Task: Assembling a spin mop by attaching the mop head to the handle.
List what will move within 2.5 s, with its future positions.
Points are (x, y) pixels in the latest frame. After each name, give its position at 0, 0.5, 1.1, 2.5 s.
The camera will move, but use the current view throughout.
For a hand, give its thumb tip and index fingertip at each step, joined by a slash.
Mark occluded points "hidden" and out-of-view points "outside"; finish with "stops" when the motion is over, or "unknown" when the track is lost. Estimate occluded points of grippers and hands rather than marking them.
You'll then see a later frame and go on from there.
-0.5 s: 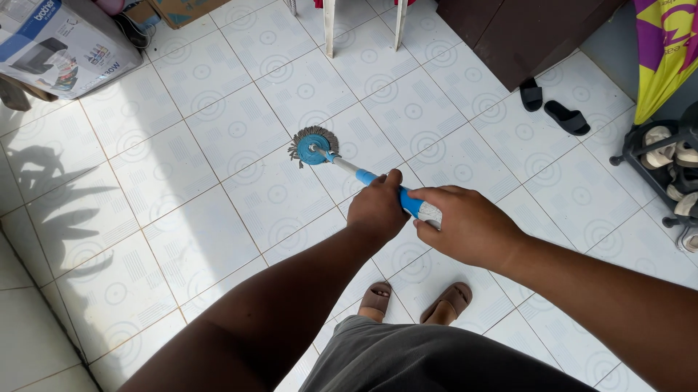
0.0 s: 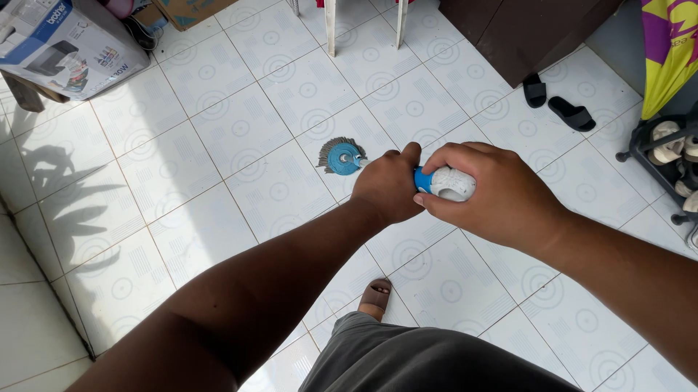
blue and white spin mop: (360, 162) (402, 180) (461, 219) (689, 330)
left hand: (426, 197)/(410, 164) (455, 222)/(448, 193) (494, 275)/(487, 233) outside/(679, 377)
right hand: (423, 202)/(429, 171) (463, 234)/(467, 204) (521, 300)/(520, 263) outside

